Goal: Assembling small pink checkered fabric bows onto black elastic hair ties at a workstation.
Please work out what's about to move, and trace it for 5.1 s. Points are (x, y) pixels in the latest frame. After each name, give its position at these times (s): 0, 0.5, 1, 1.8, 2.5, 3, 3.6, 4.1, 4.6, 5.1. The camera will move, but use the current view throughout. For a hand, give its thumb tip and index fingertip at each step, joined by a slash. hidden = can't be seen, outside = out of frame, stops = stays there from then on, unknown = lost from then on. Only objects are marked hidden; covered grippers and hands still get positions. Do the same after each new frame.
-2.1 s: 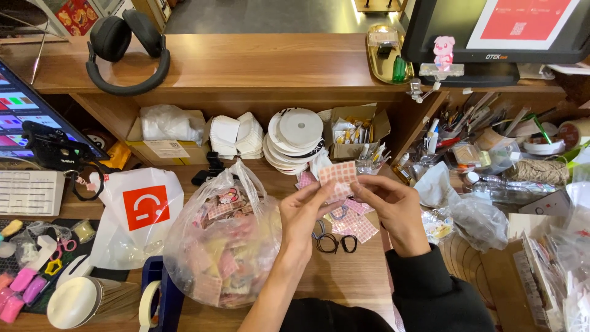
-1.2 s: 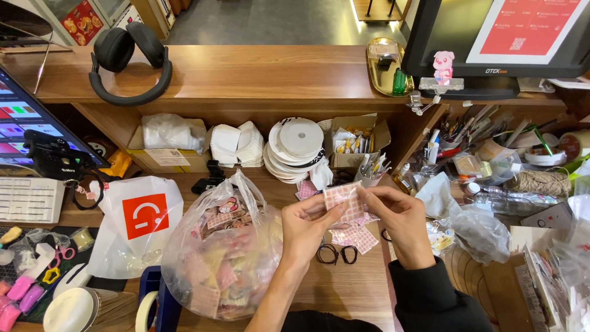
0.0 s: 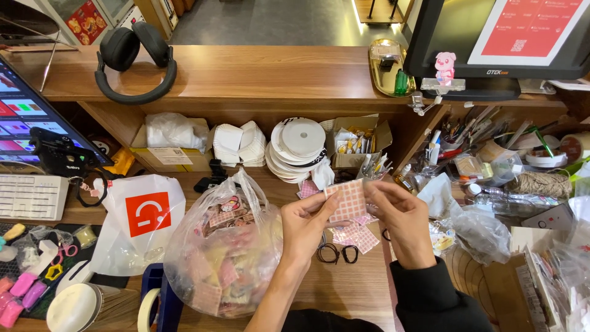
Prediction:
peach-pink checkered pouch: (346, 201) (324, 211) hidden hidden hidden hidden hidden hidden hidden hidden
bright pink checkered pouch: hidden (411, 223) (411, 223) (394, 226) (351, 195) (340, 193) (347, 212) (326, 207) (398, 245) (358, 228)
left hand: (341, 196)/(339, 191) (325, 208)/(327, 200) (222, 217)/(229, 202) (281, 207)/(280, 194) (354, 197)/(354, 189) (340, 197)/(336, 187) (348, 206)/(348, 194) (341, 200)/(343, 198) (408, 253)/(414, 256) outside/(504, 308)
right hand: (366, 189)/(368, 182) (339, 204)/(339, 200) (398, 239)/(403, 221) (402, 243)/(394, 234) (353, 206)/(353, 199) (344, 200)/(349, 191) (349, 196)/(348, 193) (345, 194)/(345, 187) (364, 149)/(354, 154) (400, 194)/(402, 203)

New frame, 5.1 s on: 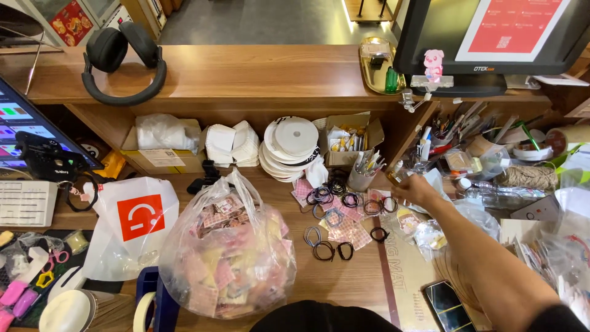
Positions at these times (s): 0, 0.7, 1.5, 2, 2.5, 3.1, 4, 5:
bright pink checkered pouch: (350, 225) (304, 209) (320, 209) (333, 213) (334, 211) (323, 210) (338, 194) (343, 193)
black elastic hair tie: (346, 251) (347, 252) (352, 205) (365, 206) (360, 200) (354, 212) hidden hidden
left hand: (482, 325)/(494, 298) (324, 210)/(320, 204) (342, 210)/(331, 196) (359, 216)/(341, 194) (362, 220)/(339, 192) (358, 216)/(341, 193) (347, 198)/(340, 192) (337, 194)/(338, 191)
right hand: (392, 191)/(394, 199) (342, 256)/(345, 254) (340, 210)/(351, 175) (345, 201)/(354, 194) (343, 195)/(351, 189) (344, 213)/(345, 205) (342, 209)/(341, 207) (343, 209)/(343, 197)

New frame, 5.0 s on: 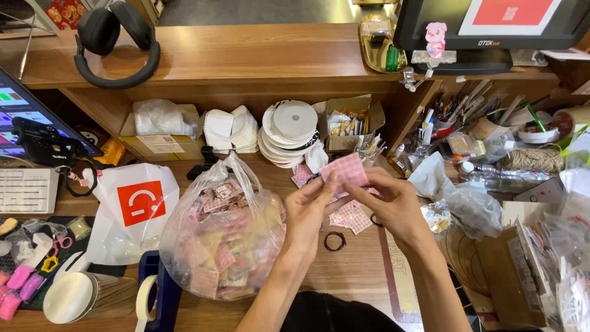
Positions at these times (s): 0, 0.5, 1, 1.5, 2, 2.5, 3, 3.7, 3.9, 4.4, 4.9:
bright pink checkered pouch: (344, 173) (346, 194) (346, 190) (345, 189) (345, 187) (327, 198) hidden hidden hidden hidden hidden
peach-pink checkered pouch: (351, 218) (351, 218) (351, 218) (351, 218) (351, 218) (351, 218) (351, 218) (351, 218) (351, 218) (324, 195) (316, 184)
black elastic hair tie: (335, 241) (335, 241) (335, 241) (335, 241) (335, 241) (335, 241) (335, 241) (343, 241) (351, 242) (345, 231) (326, 199)
left hand: (337, 175)/(339, 172) (349, 189)/(344, 180) (349, 187)/(342, 176) (349, 188)/(343, 177) (343, 180)/(342, 176) (335, 190)/(332, 183) (228, 202)/(234, 204) (252, 190)/(243, 184) (291, 194)/(288, 192) (336, 197)/(338, 197) (331, 192)/(326, 183)
right hand: (343, 189)/(344, 178) (359, 188)/(364, 168) (363, 176)/(364, 175) (361, 176)/(365, 173) (363, 174)/(368, 164) (341, 194)/(341, 189) (347, 226)/(351, 222) (351, 239)/(355, 227) (363, 241)/(359, 227) (332, 212)/(331, 198) (334, 195)/(333, 186)

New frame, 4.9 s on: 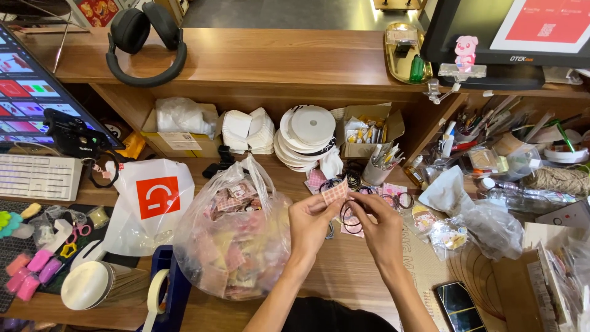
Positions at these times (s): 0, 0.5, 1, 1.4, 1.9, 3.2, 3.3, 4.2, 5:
peach-pink checkered pouch: (335, 193) (345, 211) (337, 192) (335, 196) (344, 199) (351, 195) (354, 197) (324, 196) (332, 196)
black elastic hair tie: (351, 214) (370, 211) (339, 225) (332, 226) (348, 214) (352, 211) (355, 210) hidden (337, 214)
thin brown hair tie: hidden hidden hidden hidden hidden hidden hidden (385, 199) (350, 217)
left hand: (347, 200)/(341, 190) (344, 218)/(349, 210) (353, 198)/(349, 194) (349, 201)/(349, 193) (353, 204)/(356, 211) (358, 207)/(363, 196) (357, 208)/(363, 196) (339, 199)/(337, 212) (349, 196)/(346, 193)
right hand: (349, 203)/(349, 194) (359, 204)/(356, 187) (361, 205)/(361, 196) (358, 202)/(356, 192) (360, 204)/(358, 194) (364, 204)/(363, 192) (366, 202)/(367, 190) (386, 199)/(382, 206) (347, 204)/(346, 196)

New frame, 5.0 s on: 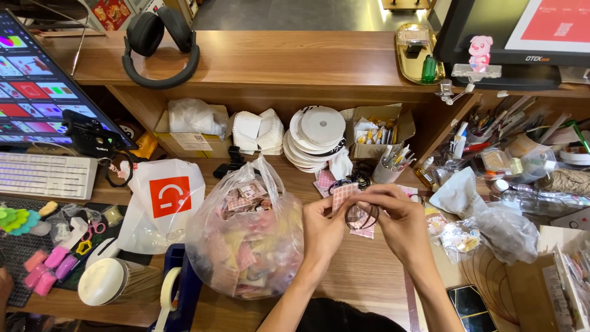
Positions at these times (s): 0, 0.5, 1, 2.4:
peach-pink checkered pouch: (344, 196) (342, 199) (356, 203) (370, 199)
black elastic hair tie: (360, 212) (369, 221) (381, 208) hidden
thin brown hair tie: (360, 219) (354, 231) (382, 216) hidden
left hand: (360, 197)/(356, 194) (356, 203)/(350, 191) (371, 210)/(360, 189) (378, 202)/(372, 187)
right hand: (357, 205)/(356, 197) (351, 217)/(356, 201) (376, 204)/(375, 191) (374, 201)/(372, 198)

